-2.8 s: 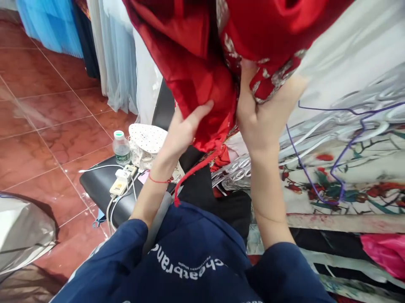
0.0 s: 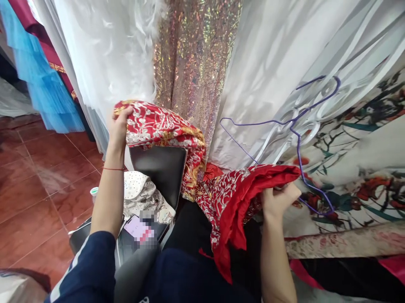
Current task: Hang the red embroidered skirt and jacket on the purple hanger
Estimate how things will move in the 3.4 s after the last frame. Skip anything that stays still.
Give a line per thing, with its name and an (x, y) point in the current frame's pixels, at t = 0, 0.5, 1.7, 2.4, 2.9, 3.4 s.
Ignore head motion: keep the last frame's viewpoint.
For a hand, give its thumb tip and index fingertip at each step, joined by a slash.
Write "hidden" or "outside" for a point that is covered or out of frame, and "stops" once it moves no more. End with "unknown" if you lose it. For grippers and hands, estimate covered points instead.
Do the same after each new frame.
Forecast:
red embroidered skirt: (231, 200) (220, 200) (251, 192) (255, 195) (259, 191) (263, 188)
right hand: (264, 178)/(270, 189) (252, 177)/(258, 189) (293, 229)/(282, 224) (327, 216)/(312, 207) (337, 205)/(329, 207) (341, 188)/(334, 188)

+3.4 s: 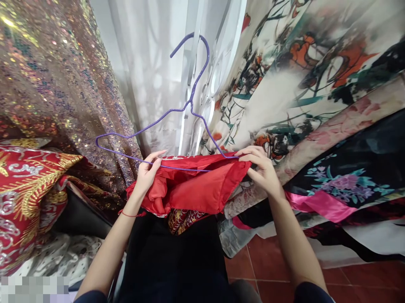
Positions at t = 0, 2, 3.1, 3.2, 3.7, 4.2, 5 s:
red embroidered skirt: (190, 189) (177, 189) (184, 178) (186, 178) (182, 181) (175, 187) (182, 182)
right hand: (241, 164)/(237, 165) (219, 163)/(219, 166) (264, 146)/(256, 143) (258, 146)/(250, 144) (204, 164)/(199, 156) (145, 141)/(143, 143) (146, 135)/(148, 137)

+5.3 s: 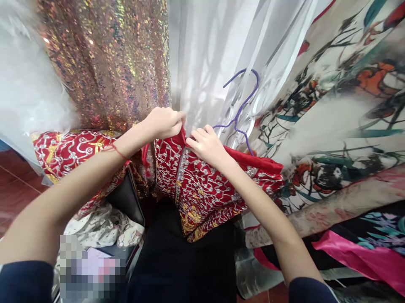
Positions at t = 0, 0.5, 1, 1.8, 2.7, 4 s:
red embroidered skirt: (206, 185) (201, 176) (198, 171) (195, 170) (196, 165) (208, 171)
left hand: (175, 126)/(179, 127) (183, 132)/(175, 133) (185, 126)/(190, 134) (187, 148)/(186, 148) (190, 133)/(192, 136) (193, 137)/(187, 137)
right hand: (187, 142)/(187, 144) (183, 137)/(187, 141) (185, 135)/(187, 136) (210, 150)/(213, 150) (205, 136)/(204, 137) (179, 168)/(179, 172)

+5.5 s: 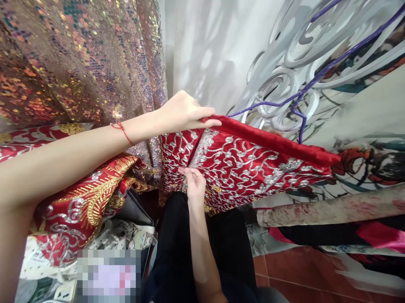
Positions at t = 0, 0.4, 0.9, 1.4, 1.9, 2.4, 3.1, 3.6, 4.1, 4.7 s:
red embroidered skirt: (231, 165) (233, 165) (232, 166) (235, 165) (237, 165) (236, 170) (236, 167) stops
left hand: (219, 124)/(202, 122) (219, 124)/(202, 122) (219, 124)/(205, 120) (224, 120)/(203, 128) (224, 116)/(201, 128) (221, 124)/(218, 125) stops
right hand: (187, 166)/(184, 171) (187, 166)/(184, 168) (188, 160)/(184, 164) (194, 143)/(190, 147) (197, 138)/(192, 143) (199, 144)/(195, 150) (202, 145)/(200, 147) (205, 141)/(200, 143) (205, 142)/(202, 143) (203, 144)/(203, 143)

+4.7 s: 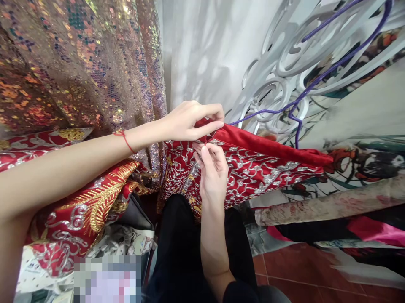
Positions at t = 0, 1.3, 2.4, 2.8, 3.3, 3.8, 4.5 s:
red embroidered skirt: (237, 168) (244, 175) (245, 181) (245, 181) (249, 181) (249, 185) (242, 179)
left hand: (222, 127)/(217, 128) (202, 126)/(198, 122) (202, 217)/(206, 219) (201, 209)/(199, 200) (205, 192)/(200, 183) (201, 195)/(194, 184) (192, 196)/(186, 190)
right hand: (204, 147)/(203, 146) (212, 128)/(211, 122) (209, 198)/(197, 197) (209, 203)/(202, 198) (208, 205)/(208, 220) (204, 210)/(211, 225) (208, 205)/(210, 219)

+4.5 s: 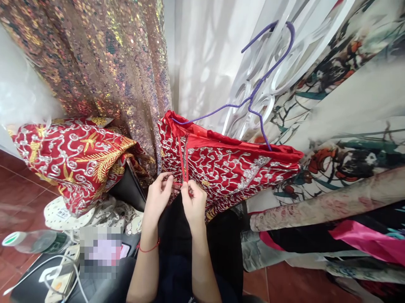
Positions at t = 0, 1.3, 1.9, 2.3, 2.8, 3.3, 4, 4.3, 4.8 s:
left hand: (175, 176)/(175, 174) (187, 178)/(176, 157) (189, 190)/(175, 162) (156, 171)/(164, 170) (171, 166)/(169, 167) (180, 146)/(181, 143) (181, 140)/(181, 141) (170, 126)/(169, 129) (172, 135)/(176, 139)
right hand: (185, 184)/(186, 196) (179, 185)/(176, 188) (179, 187)/(175, 190) (186, 182)/(187, 193) (197, 172)/(191, 176) (188, 152)/(191, 145) (186, 139)/(184, 141) (199, 130)/(196, 135) (199, 141)/(196, 148)

